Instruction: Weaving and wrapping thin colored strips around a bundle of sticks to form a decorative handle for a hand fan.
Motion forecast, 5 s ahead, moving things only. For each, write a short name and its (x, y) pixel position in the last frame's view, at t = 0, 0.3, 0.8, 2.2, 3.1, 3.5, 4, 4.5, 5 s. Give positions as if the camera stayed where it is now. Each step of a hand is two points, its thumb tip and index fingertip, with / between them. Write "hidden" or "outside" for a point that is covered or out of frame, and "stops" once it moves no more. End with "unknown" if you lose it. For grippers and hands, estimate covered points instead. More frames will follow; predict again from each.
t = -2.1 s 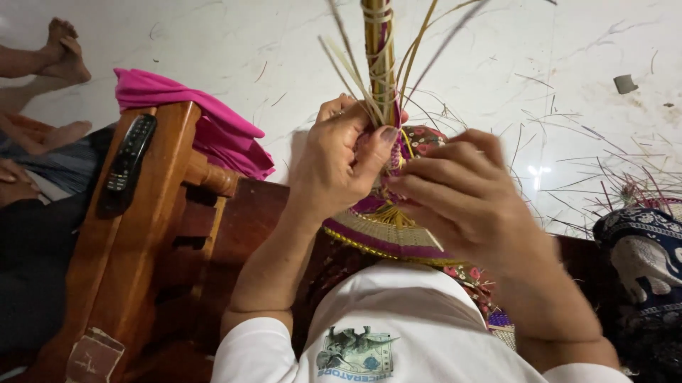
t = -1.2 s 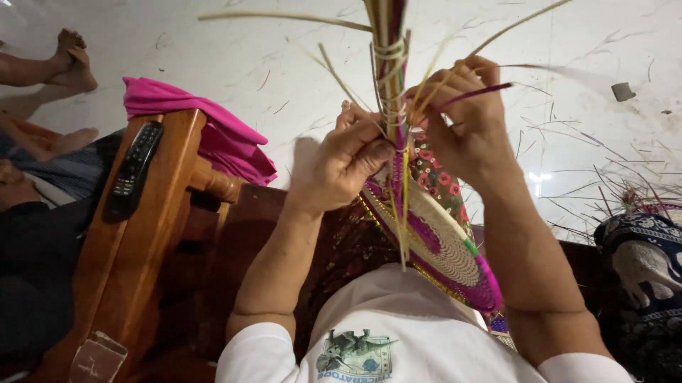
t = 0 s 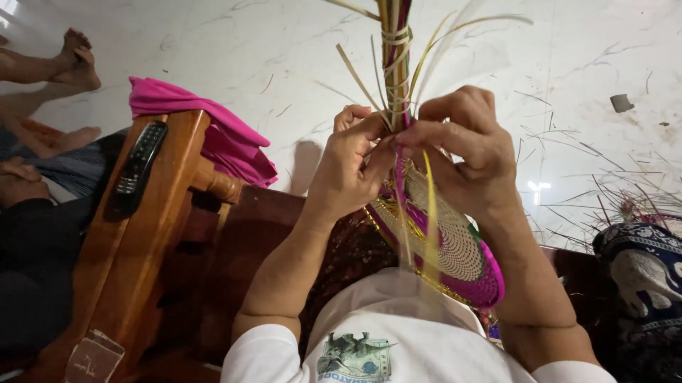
woven hand fan with stick-bundle handle: (403, 189) (402, 186) (401, 185) (389, 185) (387, 190) (382, 191) (391, 189) (380, 191) (388, 186)
left hand: (401, 149)/(411, 139) (395, 147)/(406, 130) (398, 147)/(404, 137) (377, 128)/(394, 97) (372, 141)/(374, 142) (374, 138)/(389, 112) (374, 142)/(388, 124) (371, 139)/(385, 125) (376, 143)/(392, 127)
right hand: (399, 148)/(400, 142) (415, 133)/(416, 123) (406, 138)/(409, 124) (421, 138)/(418, 137) (364, 162)/(368, 121) (370, 159)/(370, 159) (371, 138)/(373, 135) (370, 161)/(376, 160) (382, 154)/(376, 142)

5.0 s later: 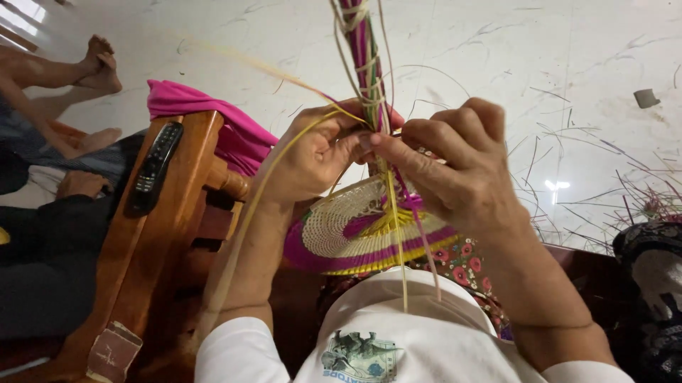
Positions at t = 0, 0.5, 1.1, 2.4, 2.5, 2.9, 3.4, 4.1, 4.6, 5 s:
woven hand fan with stick-bundle handle: (390, 186) (397, 187) (390, 187) (404, 183) (405, 183) (407, 190) (405, 193) (397, 192) (385, 178) (385, 183)
left hand: (377, 144)/(392, 127) (391, 151)/(393, 143) (386, 138)/(389, 141) (388, 153)/(399, 142) (389, 150)/(400, 139) (392, 149)/(391, 137) (392, 143)/(399, 131) (391, 144)/(401, 132) (366, 123)/(373, 111) (369, 141)/(385, 122)
right hand: (384, 154)/(377, 142) (389, 122)/(397, 122) (384, 165)/(385, 154) (410, 139)/(421, 109) (413, 161)/(417, 136) (385, 135)/(400, 127) (393, 162)/(394, 162) (392, 177)/(390, 171) (409, 157)/(403, 115) (405, 143)/(402, 122)

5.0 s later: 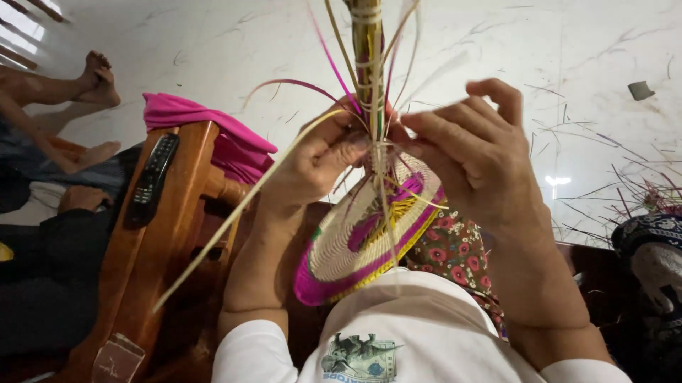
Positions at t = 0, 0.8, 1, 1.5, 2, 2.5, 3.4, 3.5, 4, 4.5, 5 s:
woven hand fan with stick-bundle handle: (384, 186) (384, 188) (383, 188) (383, 189) (375, 176) (372, 164) (391, 177) (393, 178) (397, 177) stops
left hand: (368, 144)/(383, 125) (373, 154)/(388, 119) (369, 152)/(376, 141) (371, 143)/(377, 130) (356, 119)/(364, 113) (355, 109)/(358, 102) (382, 135)/(392, 111) (384, 140)/(395, 115) (392, 136)/(400, 125) (391, 137)/(398, 119) (397, 133)/(405, 123)
right hand: (404, 146)/(401, 126) (380, 163)/(384, 102) (360, 161)/(367, 130) (369, 143)/(374, 141) (366, 130)/(361, 128) (352, 73)/(357, 68) (406, 142)/(407, 131) (413, 140)/(412, 132) (409, 147)/(415, 107) (397, 140)/(395, 105) (400, 155)/(397, 156)

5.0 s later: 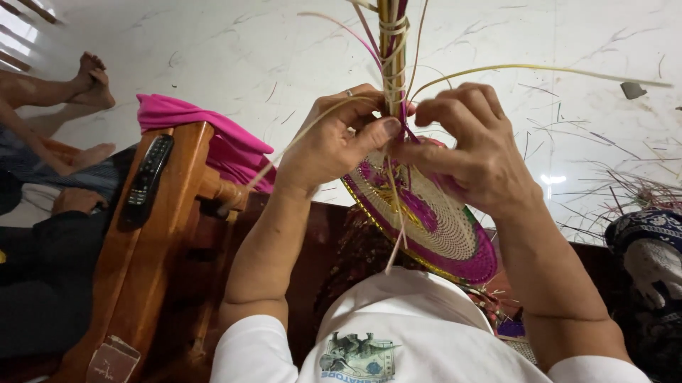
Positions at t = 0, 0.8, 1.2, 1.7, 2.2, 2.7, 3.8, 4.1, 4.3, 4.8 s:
woven hand fan with stick-bundle handle: (401, 176) (404, 176) (403, 175) (396, 183) (399, 179) (394, 176) (401, 184) (406, 190) (396, 182) (396, 188)
left hand: (395, 127)/(403, 117) (395, 128)/(403, 126) (396, 136)/(402, 127) (390, 134)/(390, 147) (382, 144)/(387, 145) (367, 143)/(377, 144) (385, 142)/(400, 117) (395, 166)/(413, 148) (383, 152)/(390, 123) (379, 145)/(391, 122)
right hand: (399, 150)/(396, 152) (391, 139)/(396, 130) (400, 137)/(410, 129) (400, 155)/(394, 151) (397, 124)/(394, 126) (385, 148)/(382, 146) (432, 126)/(429, 127) (420, 51)/(429, 57) (404, 128)/(417, 95) (382, 151)/(378, 140)

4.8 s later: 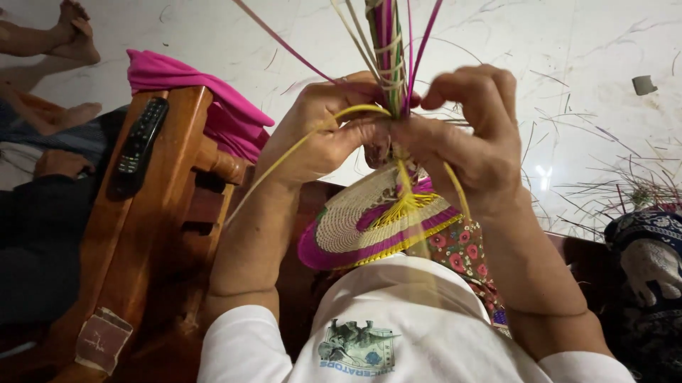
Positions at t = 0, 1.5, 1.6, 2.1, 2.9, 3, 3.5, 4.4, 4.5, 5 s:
woven hand fan with stick-bundle handle: (404, 176) (408, 170) (403, 167) (412, 167) (413, 163) (411, 162) (414, 165) (408, 158) stops
left hand: (388, 129)/(402, 105) (399, 121)/(416, 99) (396, 117)/(417, 96) (410, 133)/(419, 112) (408, 134)/(396, 139) (406, 127)/(410, 119) (396, 122)/(409, 67) (390, 121)/(403, 109) (395, 126)/(400, 121) (384, 128)/(397, 114)
right hand: (392, 136)/(388, 124) (410, 137)/(404, 137) (405, 150)/(400, 147) (400, 98)/(407, 105) (412, 138)/(418, 117) (407, 145)/(408, 128) (476, 138)/(477, 99) (408, 113)/(407, 108) (394, 107)/(412, 97) (395, 116)/(409, 104)

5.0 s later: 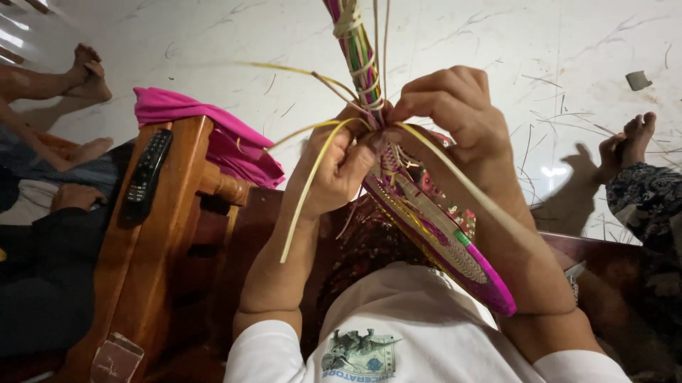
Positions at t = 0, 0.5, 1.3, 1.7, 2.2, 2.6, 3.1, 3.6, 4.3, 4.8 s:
woven hand fan with stick-bundle handle: (394, 172) (381, 171) (406, 183) (401, 176) (401, 178) (394, 179) (400, 180) (406, 182) stops
left hand: (374, 146)/(385, 133) (363, 123)/(373, 105) (393, 150)/(422, 116) (386, 135)/(403, 107) (404, 134)/(402, 126) (392, 111)/(405, 94) (401, 133)/(417, 110) (408, 133)/(420, 117) (401, 123)/(419, 114) (411, 125)/(410, 110)
right hand: (381, 136)/(393, 124) (402, 164)/(397, 164) (421, 59)/(424, 68) (426, 116)/(439, 84) (398, 126)/(398, 112) (396, 147)/(389, 148) (400, 161)/(426, 127) (404, 126)/(410, 130) (405, 140)/(408, 142) (404, 91)/(413, 99)

